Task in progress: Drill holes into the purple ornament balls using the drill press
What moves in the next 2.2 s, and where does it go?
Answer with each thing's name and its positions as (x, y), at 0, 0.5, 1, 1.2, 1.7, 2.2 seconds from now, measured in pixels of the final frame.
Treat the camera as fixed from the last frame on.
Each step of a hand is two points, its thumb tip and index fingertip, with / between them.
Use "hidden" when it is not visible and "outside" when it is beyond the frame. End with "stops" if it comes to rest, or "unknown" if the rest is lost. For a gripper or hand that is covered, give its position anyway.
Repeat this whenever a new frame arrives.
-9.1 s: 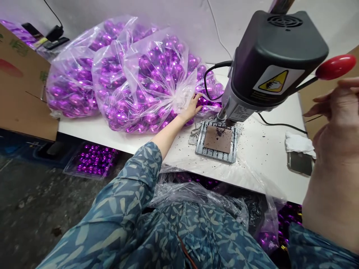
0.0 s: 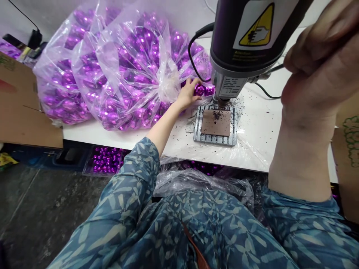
purple ornament ball: (199, 90) (195, 111) (199, 109) (206, 111) (214, 117) (218, 119)
left hand: (199, 100)/(202, 85) (187, 102)/(192, 100) (199, 106)/(198, 101) (206, 112)/(204, 103) (216, 123)/(211, 110) (221, 127)/(216, 113)

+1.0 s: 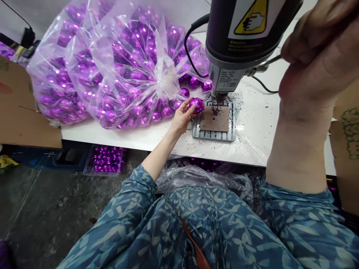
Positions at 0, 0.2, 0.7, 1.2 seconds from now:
purple ornament ball: (197, 105) (204, 108) (213, 113) (216, 115)
left hand: (197, 103)/(196, 98) (204, 108)/(202, 99) (215, 119)/(209, 107) (219, 123)/(215, 109)

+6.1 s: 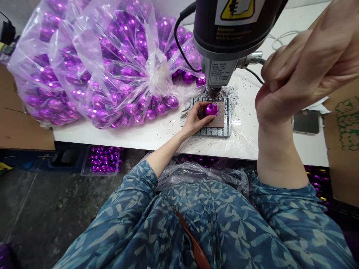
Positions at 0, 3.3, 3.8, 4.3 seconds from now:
purple ornament ball: (188, 77) (203, 108) (212, 110) (211, 110)
left hand: (215, 117)/(209, 105) (206, 112)/(201, 101) (214, 118)/(210, 103) (214, 118)/(211, 103)

